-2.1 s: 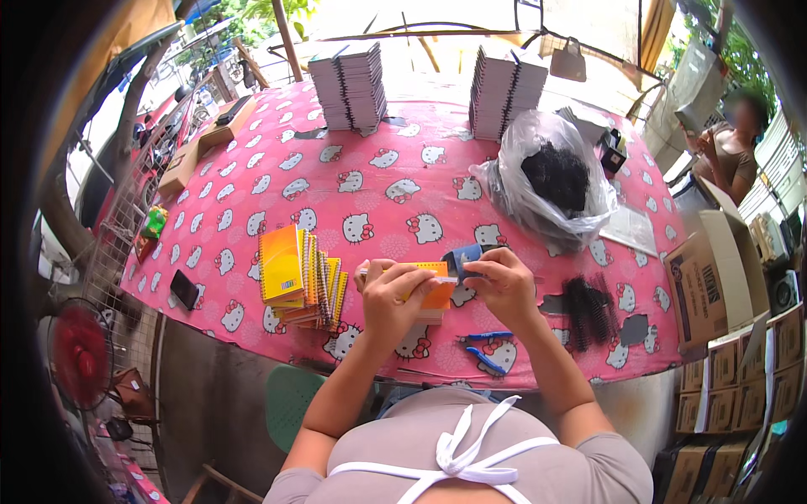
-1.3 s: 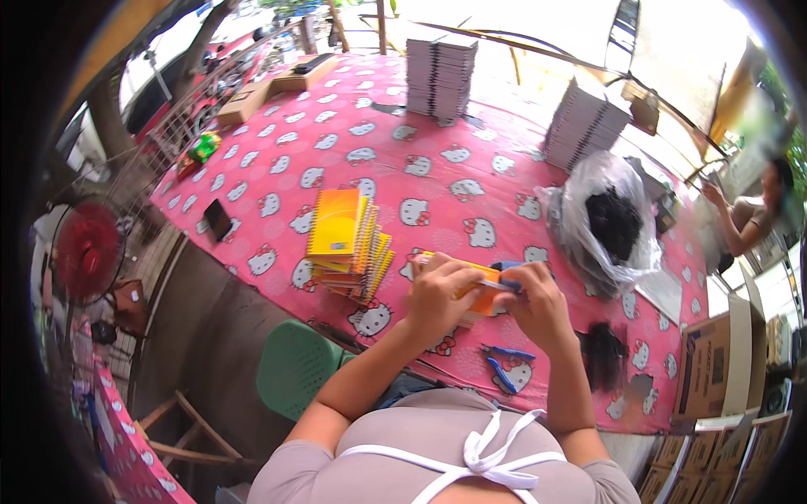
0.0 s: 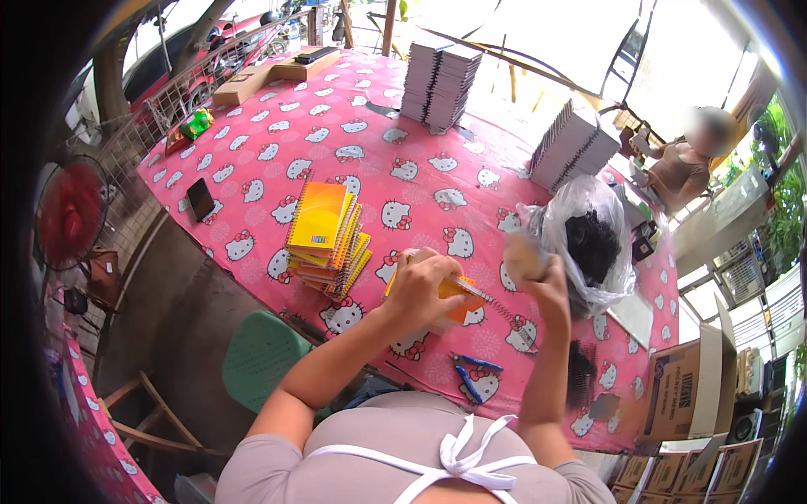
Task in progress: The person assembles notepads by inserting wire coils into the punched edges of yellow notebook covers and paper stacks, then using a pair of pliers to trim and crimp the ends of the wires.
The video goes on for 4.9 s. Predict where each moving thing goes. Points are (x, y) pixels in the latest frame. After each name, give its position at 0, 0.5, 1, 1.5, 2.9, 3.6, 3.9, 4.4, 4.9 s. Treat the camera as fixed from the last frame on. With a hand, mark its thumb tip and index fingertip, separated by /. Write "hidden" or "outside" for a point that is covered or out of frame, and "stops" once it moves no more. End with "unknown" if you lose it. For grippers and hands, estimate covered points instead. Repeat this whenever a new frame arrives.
yellow-orange pocket notebook: (450, 285) (452, 287) (449, 288) (458, 277) (450, 283) (456, 279) (466, 274) (458, 284) (446, 281)
blue slide sandal: (525, 258) (547, 270) (486, 253) (492, 291) stops
black wire coil: (502, 311) (496, 306) (478, 283) (473, 262) (447, 274) (456, 289) (453, 301) (453, 302) (446, 272)
left hand: (463, 295)/(458, 273) (462, 289)/(458, 266) (432, 269)/(427, 252) (444, 263)/(441, 252) (448, 278)/(447, 267) (445, 289)/(446, 283) (446, 311)/(450, 305) (445, 304)/(448, 302) (447, 277)/(443, 262)
right hand: (519, 274)/(534, 256) (516, 283)/(523, 241) (498, 270)/(495, 229) (499, 308)/(504, 282) (463, 279)/(461, 272) (468, 292)/(464, 284) (469, 307)/(470, 300) (471, 309)/(468, 298) (466, 278)/(464, 266)

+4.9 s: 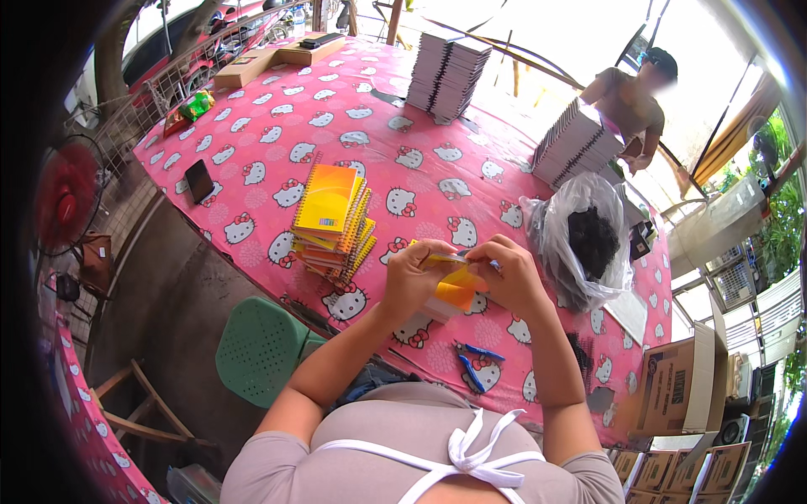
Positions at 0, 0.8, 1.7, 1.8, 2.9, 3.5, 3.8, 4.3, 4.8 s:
yellow-orange pocket notebook: (454, 268) (453, 271) (438, 276) (437, 271) (430, 310) (363, 267) (357, 202) (348, 219) (339, 211)
bundle of yellow spiral notebooks: (329, 205) (329, 205) (329, 205) (329, 205) (329, 205) (329, 205) (329, 205) (337, 223) (333, 215)
black wire coil: (454, 260) (452, 258) (442, 260) (441, 255) hidden (367, 239) (368, 230) (370, 222) (362, 222)
left hand: (454, 265)/(451, 249) (447, 265)/(448, 252) (428, 264)/(431, 250) (428, 261)/(431, 247) (422, 314)/(413, 291) (336, 244)/(324, 219) (319, 166)/(321, 170) (353, 202)/(359, 205) (336, 191)/(336, 181)
right hand: (474, 266)/(472, 254) (479, 266)/(479, 250) (444, 283)/(450, 263) (445, 282)/(452, 261) (442, 307)/(427, 298) (388, 250)/(391, 204) (377, 199)/(386, 189) (383, 210)/(360, 224) (340, 211)/(357, 219)

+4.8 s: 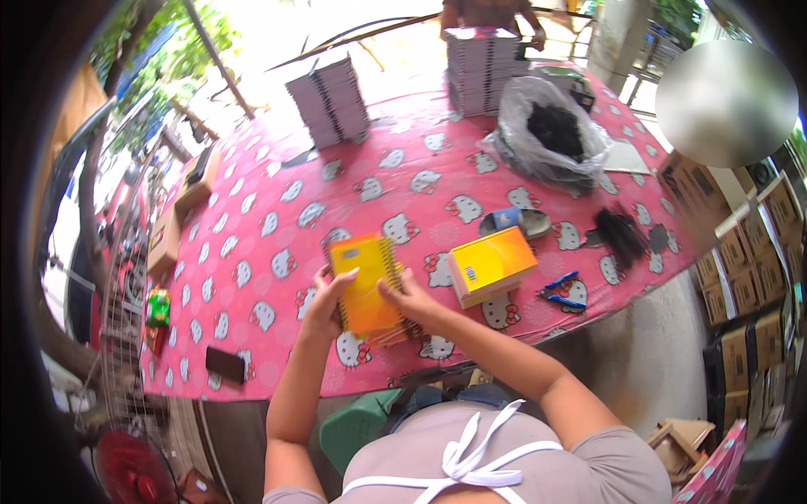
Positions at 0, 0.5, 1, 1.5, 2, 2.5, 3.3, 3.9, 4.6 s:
yellow-orange pocket notebook: (366, 285) hidden hidden hidden (359, 327) (301, 332) hidden hidden (290, 331)
bundle of yellow spiral notebooks: (369, 294) (482, 339) (511, 347) (516, 350) (346, 322) (298, 337) hidden hidden (292, 332)
bundle of yellow spiral notebooks: (391, 333) (391, 333) (391, 333) (391, 333) (379, 317) (370, 304) (395, 305) (457, 335) (489, 358)
left hand: (351, 273)/(335, 264) (450, 378)/(457, 293) (490, 382)/(508, 290) (490, 385)/(516, 303) (358, 323)/(346, 279) (292, 319)/(270, 308) (386, 316)/(381, 293) (454, 373)/(463, 297) (470, 386)/(482, 319)
right hand: (371, 285)/(381, 276) (454, 386)/(521, 319) (475, 382)/(553, 356) (484, 370)/(520, 343) (359, 351)/(396, 290) (355, 324)/(380, 276) (389, 336)/(422, 294) (446, 364)/(501, 336) (461, 368)/(507, 345)

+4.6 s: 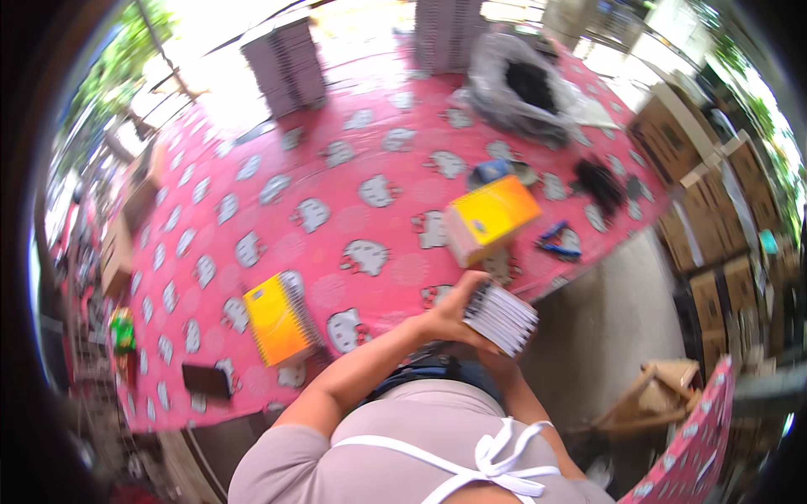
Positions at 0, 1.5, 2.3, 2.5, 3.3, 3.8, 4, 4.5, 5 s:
bundle of yellow spiral notebooks: (284, 321) (284, 321) (354, 296) (351, 303) (355, 304) (359, 293) stops
bundle of yellow spiral notebooks: (499, 318) (262, 315) (323, 273) (320, 274) (319, 277) (326, 272) stops
left hand: (488, 350)/(492, 276) (224, 306)/(265, 291) (271, 255)/(322, 245) (258, 257)/(309, 240) (349, 327)/(342, 312) (379, 341)/(356, 312) (455, 311)/(439, 287) (664, 196)/(657, 199) (698, 127)/(695, 123)
right hand: (471, 332)/(515, 302) (305, 278)/(299, 294) (378, 245)/(359, 243) (364, 241)/(355, 224) (345, 207)/(336, 247) (461, 329)/(457, 309) (558, 306)/(559, 295) (664, 304)/(664, 297) (700, 273)/(699, 271)

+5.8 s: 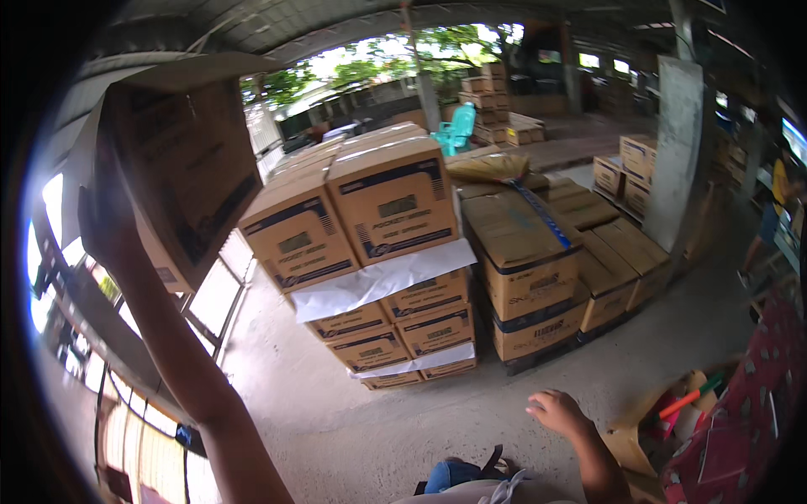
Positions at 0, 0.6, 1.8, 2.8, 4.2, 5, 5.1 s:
left hand: (121, 195)/(111, 182) (384, 127)/(373, 116) unknown
right hand: (525, 411)/(529, 401) outside unknown

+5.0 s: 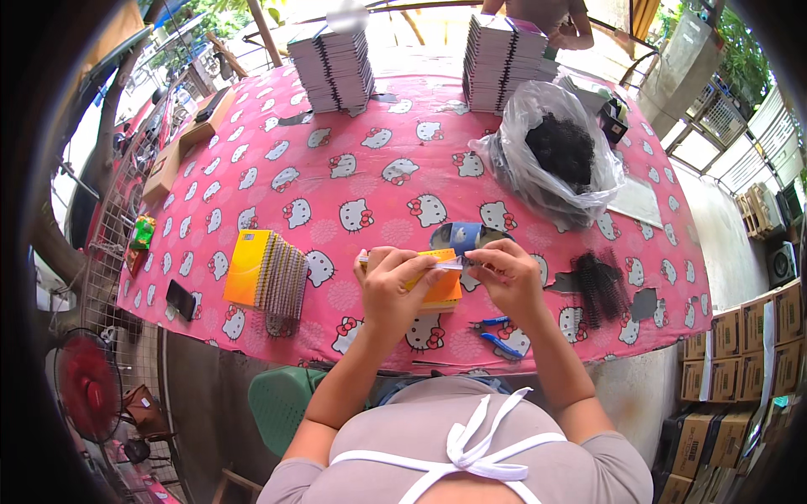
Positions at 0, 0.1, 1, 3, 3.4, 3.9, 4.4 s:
blue slide sandal: (469, 238) (469, 238) (469, 238) (509, 215) (431, 221) (472, 249) (472, 249)
blue-handled pliers: (494, 334) (494, 334) (494, 334) (494, 334) (494, 334) (490, 333) (447, 315)
black wire coil: (485, 267) (485, 268) (476, 269) (481, 260) (435, 255) (436, 274) (441, 269)
left hand: (439, 272)/(430, 264) (440, 274)/(430, 264) (447, 276)/(445, 265) (423, 260)/(406, 235) (386, 266)/(381, 248) (428, 289)/(423, 285) (427, 294)/(425, 283)
right hand: (473, 270)/(471, 254) (480, 264)/(480, 248) (458, 265)/(472, 255) (485, 226)/(480, 209) (460, 223)/(456, 207) (491, 343)/(500, 318) (451, 330)/(454, 307)

